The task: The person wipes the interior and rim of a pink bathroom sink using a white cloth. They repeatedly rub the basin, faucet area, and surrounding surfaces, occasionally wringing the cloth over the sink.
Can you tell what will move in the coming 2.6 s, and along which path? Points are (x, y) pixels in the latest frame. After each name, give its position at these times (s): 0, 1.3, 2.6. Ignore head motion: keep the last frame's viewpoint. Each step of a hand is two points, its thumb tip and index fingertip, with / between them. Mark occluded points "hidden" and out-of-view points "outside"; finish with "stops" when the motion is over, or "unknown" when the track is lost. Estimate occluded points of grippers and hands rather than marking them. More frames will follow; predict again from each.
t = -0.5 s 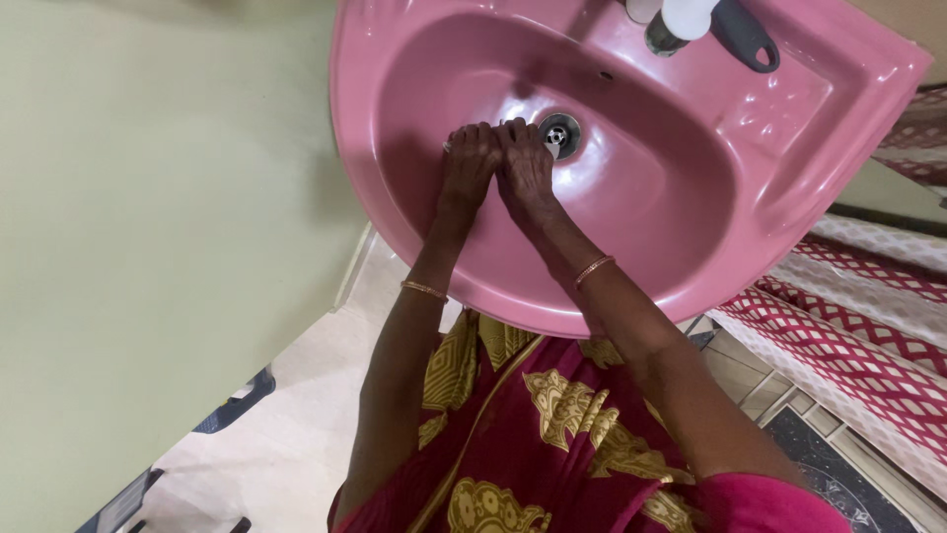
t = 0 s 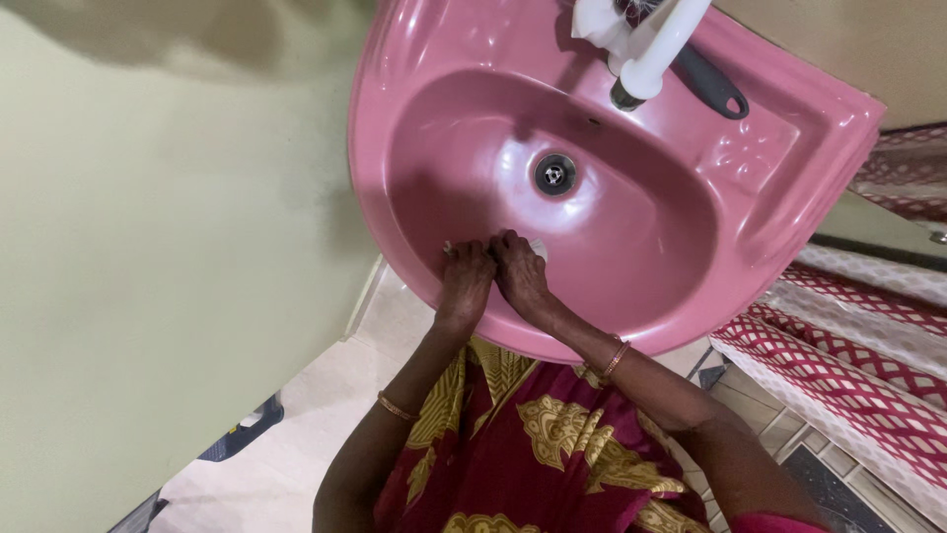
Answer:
white cloth: (500, 249) (353, 135) outside
left hand: (478, 269)/(475, 254) (330, 152)/(350, 124) (474, 47)/(479, 7)
right hand: (499, 260)/(493, 243) (368, 153)/(360, 142) (500, 8)/outside

